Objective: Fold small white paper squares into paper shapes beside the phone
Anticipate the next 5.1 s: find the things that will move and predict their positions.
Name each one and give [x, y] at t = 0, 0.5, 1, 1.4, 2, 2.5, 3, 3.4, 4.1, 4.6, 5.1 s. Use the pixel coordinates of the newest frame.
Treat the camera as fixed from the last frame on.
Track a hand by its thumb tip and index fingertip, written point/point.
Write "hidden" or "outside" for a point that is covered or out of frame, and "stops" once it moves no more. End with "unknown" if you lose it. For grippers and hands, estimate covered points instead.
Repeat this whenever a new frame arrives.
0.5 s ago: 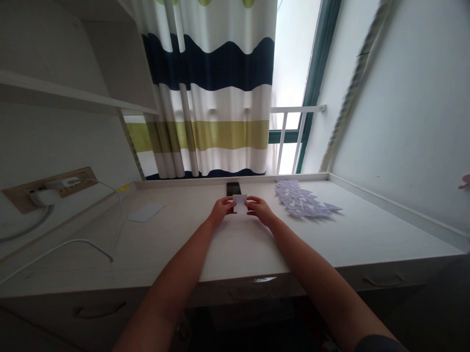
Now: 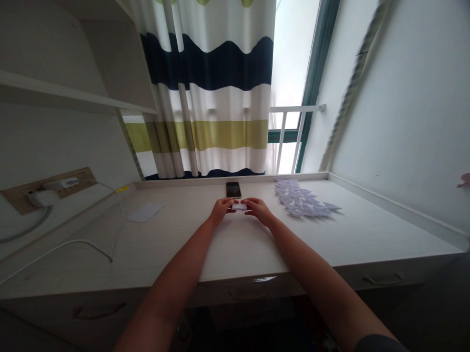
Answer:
left hand: [236, 201]/[238, 203] [243, 206]/[240, 205] [243, 206]/[240, 204] [243, 206]/[240, 204] [243, 206]/[241, 205] [241, 202]/[241, 205] [241, 201]/[243, 206] [241, 204]/[241, 208] [243, 206]/[242, 209] [239, 201]/[238, 203] [245, 205]/[242, 203]

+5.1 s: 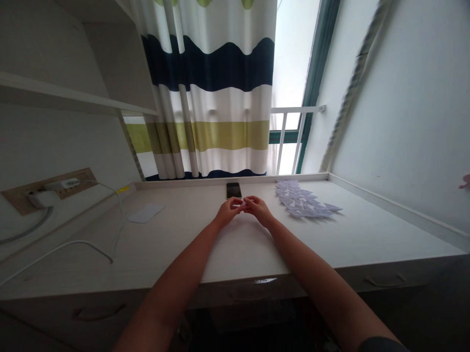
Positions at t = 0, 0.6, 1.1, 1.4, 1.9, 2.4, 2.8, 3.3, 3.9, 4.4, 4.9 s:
small white paper square: [242, 206] [243, 205] [242, 205] [239, 204] [238, 210] [238, 212] [235, 210] [232, 211] [231, 211] [231, 209] [237, 205]
left hand: [245, 206]/[243, 204] [245, 205]/[243, 203] [243, 202]/[243, 203] [237, 200]/[239, 200] [237, 204]/[237, 204] [237, 204]/[236, 206] [236, 202]/[235, 203] [235, 202]/[233, 203] [235, 203]/[233, 203] [234, 201]/[232, 201] [242, 209]/[238, 197]
right hand: [244, 199]/[244, 200] [245, 197]/[245, 200] [245, 197]/[245, 200] [245, 202]/[244, 201] [242, 206]/[242, 204] [242, 206]/[244, 206] [242, 206]/[240, 207] [239, 210]/[235, 211] [239, 210]/[234, 212] [238, 210]/[233, 210] [242, 203]/[241, 201]

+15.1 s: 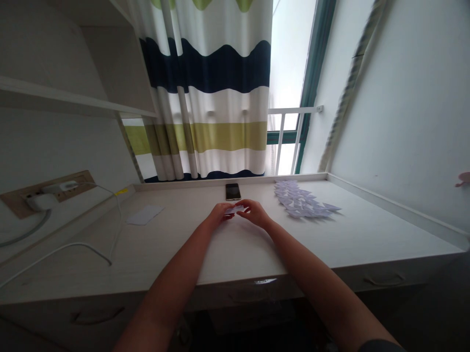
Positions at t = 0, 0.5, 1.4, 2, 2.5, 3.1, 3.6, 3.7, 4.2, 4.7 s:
right hand: [237, 213]/[235, 206] [238, 212]/[236, 206] [241, 215]/[236, 206] [244, 214]/[237, 205] [246, 212]/[238, 205] [242, 210]/[241, 208] [242, 204]/[245, 204] [242, 203]/[245, 203] [243, 201]/[247, 203] [244, 199]/[247, 201]

